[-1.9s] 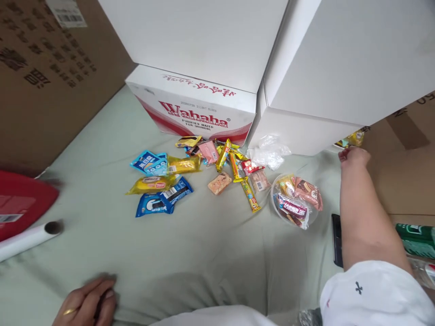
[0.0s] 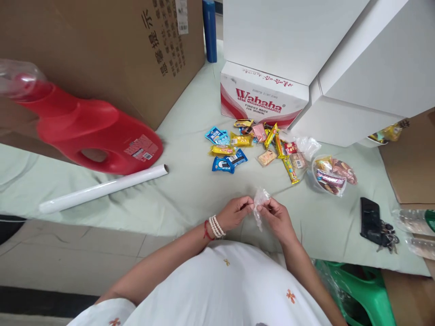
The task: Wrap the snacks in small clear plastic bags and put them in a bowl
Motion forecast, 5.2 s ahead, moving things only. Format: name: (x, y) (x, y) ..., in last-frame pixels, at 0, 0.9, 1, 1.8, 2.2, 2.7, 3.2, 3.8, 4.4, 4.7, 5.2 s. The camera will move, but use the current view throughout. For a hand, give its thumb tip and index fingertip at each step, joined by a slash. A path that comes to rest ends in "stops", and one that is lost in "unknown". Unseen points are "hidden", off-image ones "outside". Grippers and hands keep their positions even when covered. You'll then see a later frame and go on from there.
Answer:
clear plastic bag: (260, 204) (251, 214) (253, 214) (264, 204) (276, 200) (267, 204) (258, 194) (248, 189) (254, 192) (254, 191) (256, 185)
left hand: (257, 206)/(250, 213) (235, 188)/(235, 188) (243, 193)/(244, 193) (238, 193)/(236, 187) (254, 198)/(252, 199) (260, 193)/(254, 199) (248, 184)/(243, 190) (245, 182)/(244, 191) (245, 184)/(242, 191) (252, 191)/(248, 196) (229, 167)/(231, 177)
right hand: (257, 206)/(259, 210) (286, 245)/(285, 246) (302, 226)/(297, 228) (276, 193)/(276, 196) (288, 184)/(291, 187) (286, 185)/(287, 190) (290, 191)/(288, 192) (253, 200)/(248, 198) (265, 190)/(263, 193) (256, 194)/(256, 194) (281, 187)/(282, 190)

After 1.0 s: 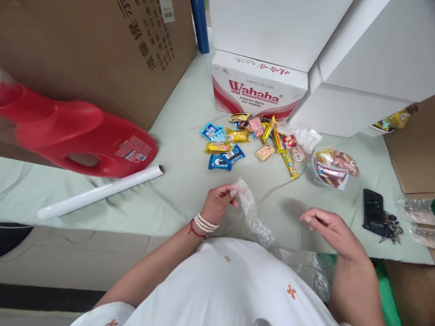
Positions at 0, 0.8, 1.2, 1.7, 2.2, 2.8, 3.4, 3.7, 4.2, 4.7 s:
clear plastic bag: (251, 212) (262, 202) (275, 197) (266, 201) (256, 192) (246, 186) (251, 190) (252, 188) (253, 183) (257, 188)
left hand: (239, 191)/(241, 191) (235, 191)/(233, 185) (251, 197)/(249, 198) (258, 191)/(251, 197) (244, 182)/(241, 189) (241, 181)/(242, 188) (242, 182)/(239, 189) (249, 189)/(246, 194) (224, 166)/(227, 175) (231, 173)/(227, 183)
right hand: (301, 223)/(297, 225) (274, 190)/(274, 193) (286, 181)/(290, 184) (285, 182)/(287, 186) (289, 187)/(287, 188) (250, 198)/(246, 196) (262, 188)/(261, 191) (253, 193)/(253, 192) (279, 184)/(280, 186) (297, 175)/(295, 179)

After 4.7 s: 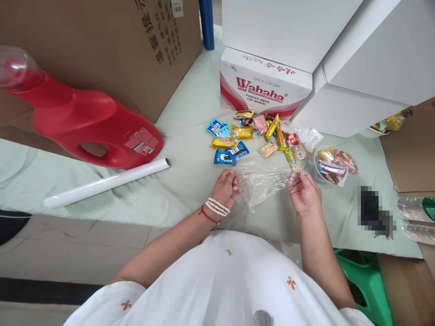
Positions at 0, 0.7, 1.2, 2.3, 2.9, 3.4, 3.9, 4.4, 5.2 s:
clear plastic bag: (262, 183) (252, 185) (260, 199) (254, 199) (256, 204) (252, 199) stops
beige cracker packet: (268, 149) (268, 149) (268, 149) (261, 191) (265, 192) (267, 192) (267, 191) (253, 195) (255, 195)
left hand: (238, 167)/(234, 177) (225, 167)/(223, 174) (240, 199)/(246, 184) (230, 191)/(232, 176) (235, 187)/(228, 190) (229, 201)/(248, 199) (232, 198)/(233, 184) (222, 188)/(223, 178) (219, 185)/(225, 174)
right hand: (301, 170)/(298, 175) (282, 189)/(284, 194) (285, 202)/(287, 211) (257, 200)/(261, 190) (261, 199)/(263, 187) (262, 199)/(263, 187) (264, 199)/(264, 186) (250, 203)/(251, 188) (249, 209)/(249, 185)

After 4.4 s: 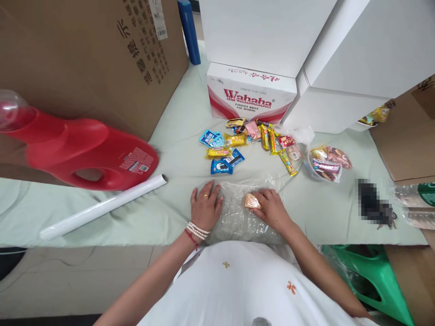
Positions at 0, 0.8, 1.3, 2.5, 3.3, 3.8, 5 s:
clear plastic bag: (245, 210) (245, 210) (245, 210) (245, 210) (245, 210) (256, 194) (256, 190)
red snack packet: (286, 141) (286, 141) (282, 141) (255, 198) stops
left hand: (221, 197)/(222, 186) (218, 195)/(223, 183) (215, 206)/(228, 198) (208, 226)/(232, 213) (216, 222)/(220, 224) (225, 186)/(225, 186) (250, 205)/(255, 199)
right hand: (251, 209)/(251, 193) (250, 215)/(248, 191) (281, 144)/(289, 142) (257, 211)/(255, 191) (273, 240)/(268, 239) (276, 201)/(275, 206) (243, 154)/(245, 157)

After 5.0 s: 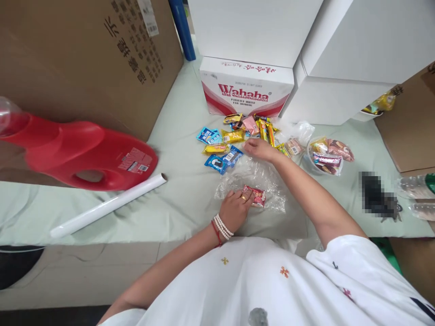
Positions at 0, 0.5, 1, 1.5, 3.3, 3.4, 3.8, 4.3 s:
clear plastic bag: (253, 186) (251, 193) (244, 194) (249, 197) hidden hidden (318, 150) (321, 148)
left hand: (249, 201)/(254, 195) (249, 200)/(254, 194) (219, 185)/(222, 181) (240, 198)/(234, 200) (216, 209)/(212, 198) (215, 210)/(213, 201) (216, 208)/(218, 204) (216, 209)/(219, 205)
right hand: (241, 149)/(243, 152) (257, 186)/(249, 184) (253, 206)/(242, 202) (256, 213)/(247, 212) unknown

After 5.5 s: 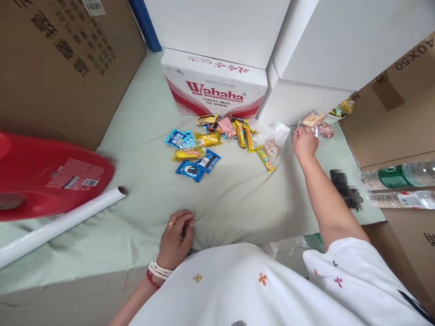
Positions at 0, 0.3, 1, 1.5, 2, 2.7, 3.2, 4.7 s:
clear plastic bag: hidden (280, 137) (270, 174) (243, 207) (237, 209) (234, 209) (232, 209) (242, 198)
left hand: (191, 223)/(194, 218) (191, 224)/(194, 219) (199, 219)/(203, 221) (245, 214)/(238, 215) (224, 213)/(223, 214) (215, 205)/(216, 209) (223, 192)/(223, 202) (211, 187)/(215, 195)
right hand: (295, 132)/(295, 133) (281, 144)/(280, 145) (273, 184)/(270, 185) (248, 216)/(244, 209) (263, 197)/(260, 195) (250, 208)/(250, 211) (254, 222)/(251, 223) (269, 216)/(270, 211)

